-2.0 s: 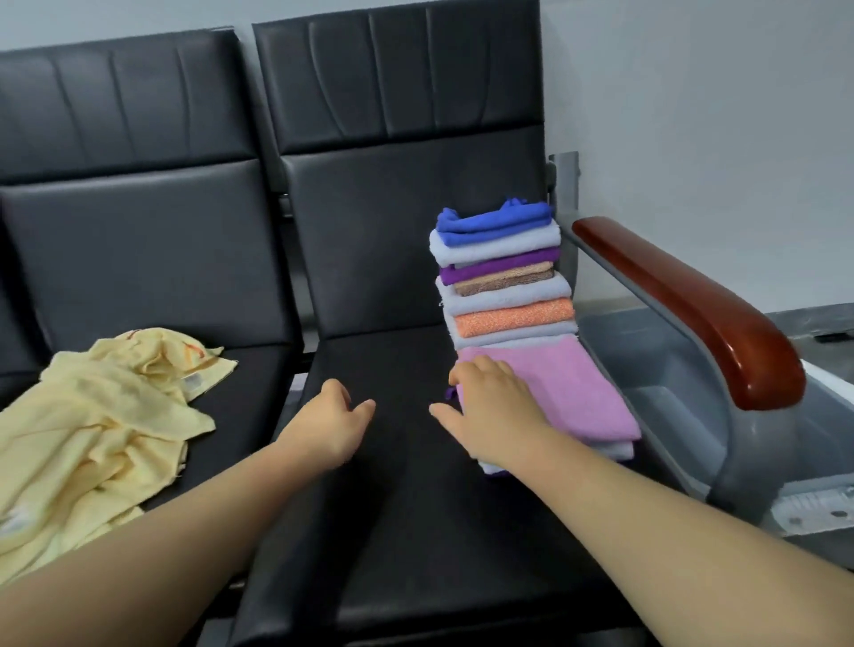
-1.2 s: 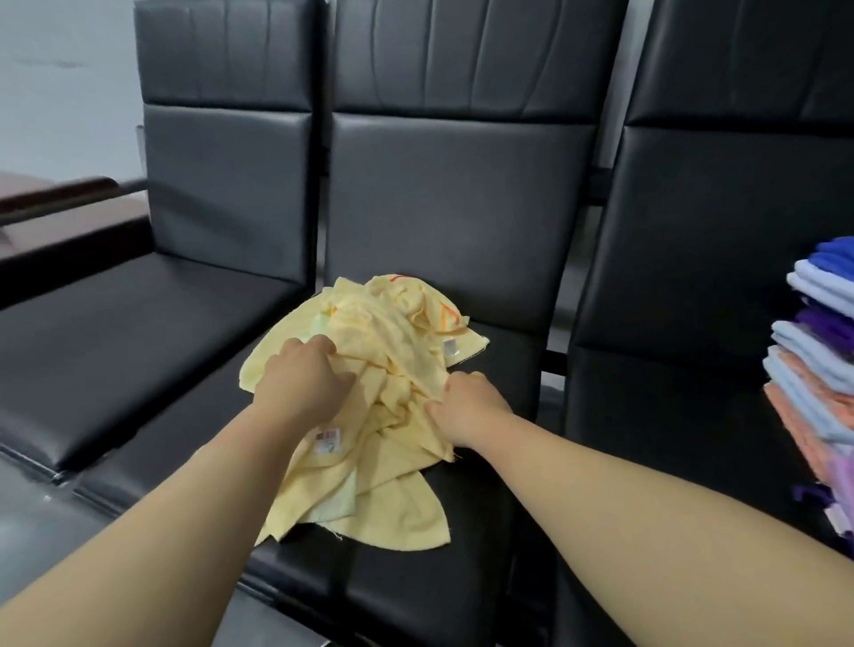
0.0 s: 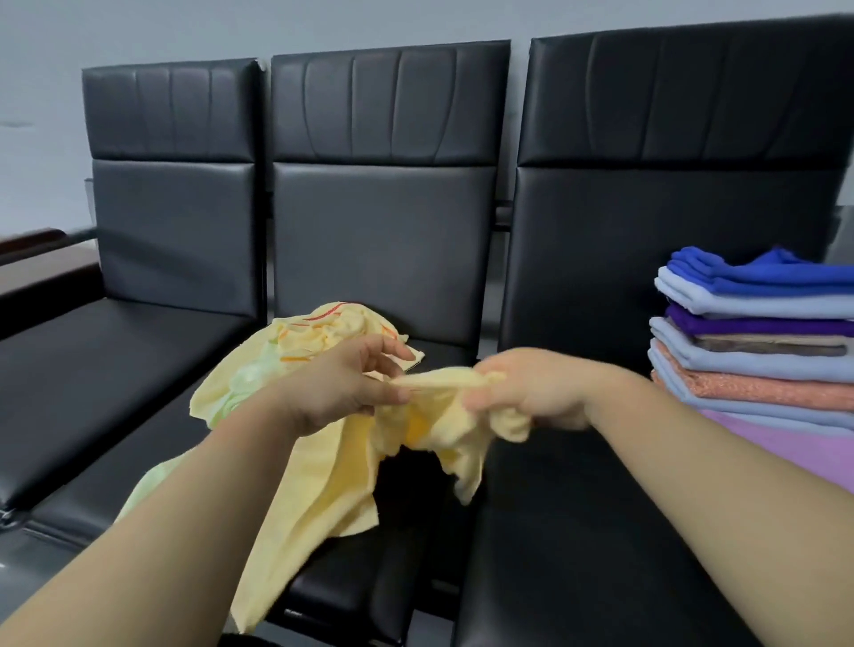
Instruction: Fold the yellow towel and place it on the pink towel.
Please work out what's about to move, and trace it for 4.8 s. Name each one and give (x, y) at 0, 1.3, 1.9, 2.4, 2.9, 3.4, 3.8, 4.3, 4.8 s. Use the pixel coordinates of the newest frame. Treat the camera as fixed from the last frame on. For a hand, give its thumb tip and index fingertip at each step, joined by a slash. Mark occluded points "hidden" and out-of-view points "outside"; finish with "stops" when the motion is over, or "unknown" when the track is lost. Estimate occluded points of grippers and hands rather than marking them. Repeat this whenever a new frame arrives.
plain yellow towel: (420, 407) (636, 450) (625, 459) (621, 470) (629, 471) (638, 473) (641, 489) (645, 478) (657, 463)
left hand: (409, 396)/(413, 363) (585, 549)/(578, 539) (537, 409)/(537, 411) (557, 436)/(539, 446) (544, 433)/(537, 447) (561, 485)/(540, 472) (606, 443)/(590, 430) (600, 423)/(582, 406) (589, 405)/(589, 383)
right hand: (458, 404)/(467, 411) (620, 536)/(622, 536) (640, 471)/(634, 460) (657, 460)/(643, 449) (665, 447)/(676, 452) (647, 485)/(668, 495) (649, 522)/(658, 512) (645, 537)/(638, 498) (656, 520)/(642, 469)

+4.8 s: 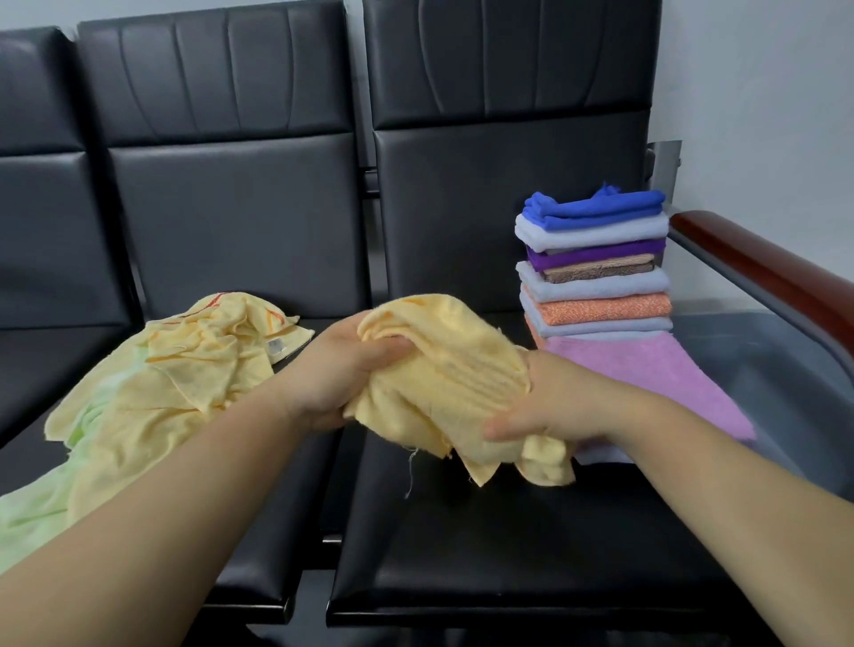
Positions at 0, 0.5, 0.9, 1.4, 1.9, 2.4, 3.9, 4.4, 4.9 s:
plain yellow towel: (447, 380) (450, 377) (459, 400) (454, 413) (446, 408) (440, 401) (427, 443) (430, 469) (429, 472)
left hand: (418, 345)/(425, 326) (407, 344)/(427, 324) (421, 411)/(417, 404) (419, 423)/(427, 389) (425, 383)/(431, 355) (416, 355)/(422, 330) (350, 484)/(360, 459) (405, 404)/(389, 429) (369, 424)/(366, 427)
right hand: (486, 433)/(480, 394) (484, 422)/(472, 383) (496, 395)/(489, 377) (498, 386)/(490, 369) (493, 416)/(503, 406) (495, 430)/(499, 412) (488, 483)/(492, 443) (457, 456)/(483, 437) (473, 400)/(471, 404)

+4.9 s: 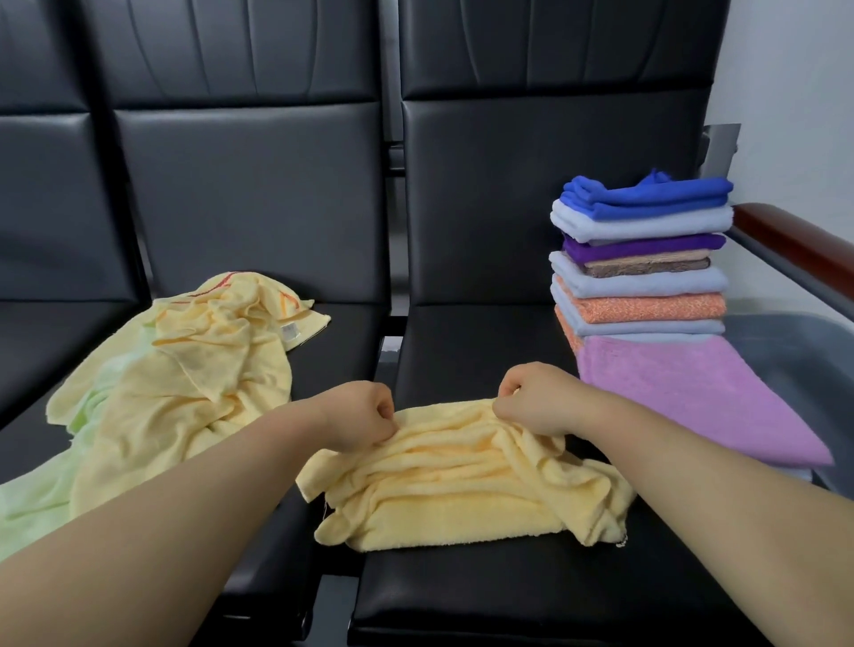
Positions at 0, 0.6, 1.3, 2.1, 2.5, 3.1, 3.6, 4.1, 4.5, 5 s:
plain yellow towel: (456, 478) (463, 477) (469, 475) (465, 474) (460, 464) (465, 452) stops
left hand: (392, 423)/(388, 426) (423, 423)/(424, 423) (425, 417)/(421, 422) (420, 404)/(415, 402) (414, 390)/(401, 395) (362, 392)/(361, 379) (359, 405)/(361, 409) (373, 389)/(342, 388) (364, 408)/(348, 415) (333, 375)/(328, 377)
right hand: (506, 403)/(503, 406) (510, 406)/(521, 399) (545, 418)/(548, 417) (541, 395)/(532, 391) (542, 375)/(540, 378) (580, 370)/(586, 376) (585, 373)/(594, 382) (590, 376)/(597, 385) (592, 376)/(602, 386) (592, 380)/(592, 388)

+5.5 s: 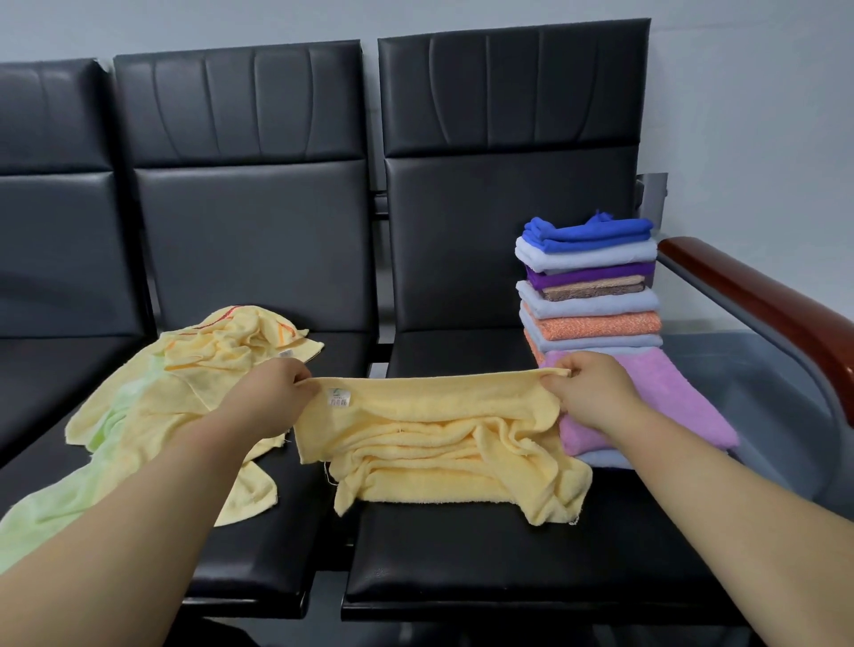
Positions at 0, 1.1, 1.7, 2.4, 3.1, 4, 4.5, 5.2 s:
plain yellow towel: (444, 439) (409, 410) (407, 453) (412, 448) (419, 440) (457, 438) (450, 420) (593, 395)
left hand: (310, 379)/(309, 395) (261, 367)/(265, 384) (279, 389)/(287, 395) (308, 378)/(304, 389) (339, 391)/(325, 399) (419, 387)/(411, 386) (402, 382)/(403, 387) (558, 364)/(555, 373)
right hand: (549, 378)/(553, 389) (533, 375)/(535, 383) (516, 398)/(512, 394) (509, 383)/(514, 373) (500, 414)/(523, 393) (495, 393)/(505, 399) (490, 386)/(495, 391) (656, 367)/(674, 376)

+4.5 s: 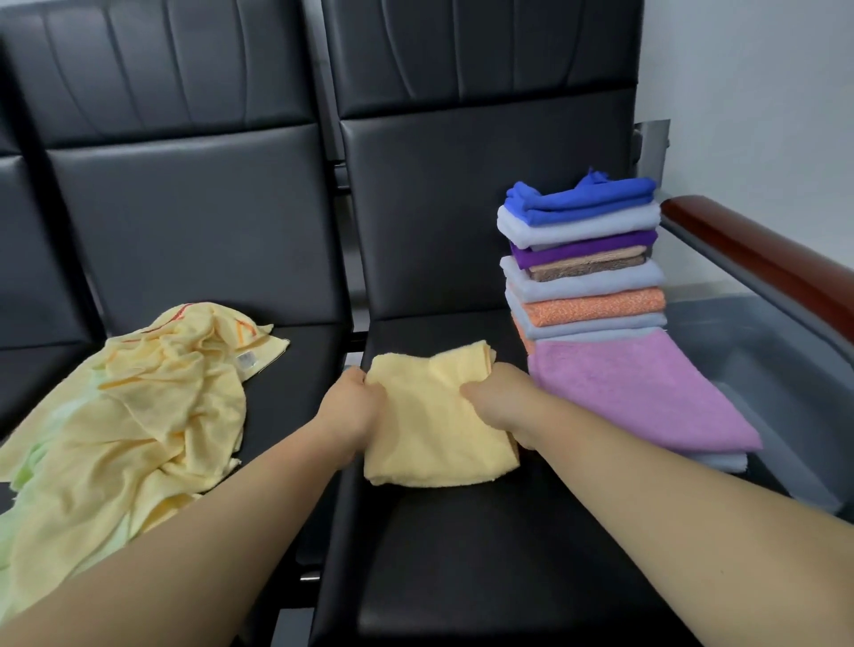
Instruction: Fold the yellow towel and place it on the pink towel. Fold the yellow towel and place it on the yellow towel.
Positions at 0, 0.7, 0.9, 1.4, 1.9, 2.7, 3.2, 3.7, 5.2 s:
plain yellow towel: (434, 418) (579, 382) (575, 383) (630, 361) stops
yellow towel with red pattern: (147, 414) (147, 414) (147, 414) (147, 414) (147, 414) (157, 415) (152, 398) (276, 383) (448, 429)
left hand: (371, 387)/(373, 393) (549, 356)/(546, 367) (556, 359)/(542, 364) (419, 382)/(400, 368) (133, 415)/(112, 401) (115, 431)/(131, 414) (77, 370)/(91, 362) (199, 340)/(210, 359) (442, 384)/(453, 397)
right hand: (473, 385)/(480, 388) (661, 354)/(682, 363) (668, 355)/(699, 342) (479, 400)/(486, 375) (218, 438)/(232, 425) (164, 433)/(193, 419) (159, 314)/(162, 327) (251, 326)/(247, 345) (450, 419)/(447, 403)

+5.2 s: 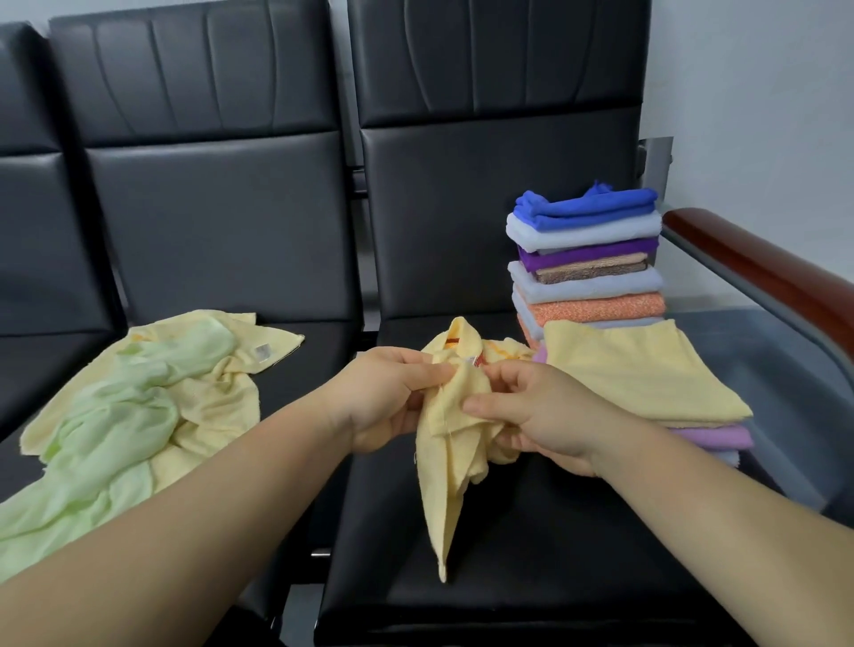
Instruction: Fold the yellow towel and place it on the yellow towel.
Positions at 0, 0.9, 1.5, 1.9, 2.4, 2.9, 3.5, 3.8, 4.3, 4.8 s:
yellow towel with red pattern: (456, 414) (453, 405) (437, 409) (433, 413) (446, 422) (447, 436) (459, 431) (455, 397) (455, 394) (443, 405)
left hand: (452, 370)/(462, 384) (429, 386)/(435, 392) (414, 371)/(417, 375) (444, 376)/(444, 371) (422, 387)/(420, 399) (393, 401)/(399, 413) (443, 425)/(436, 414) (410, 373)/(409, 379) (422, 376)/(419, 372) (402, 400)/(389, 394)
right hand: (459, 402)/(457, 389) (492, 377)/(489, 371) (472, 419)/(459, 394) (450, 425)/(452, 426) (460, 419)/(488, 416) (450, 420)/(475, 431) (470, 459)/(496, 452) (472, 410)/(469, 385) (481, 409)/(479, 391) (484, 398)/(489, 394)

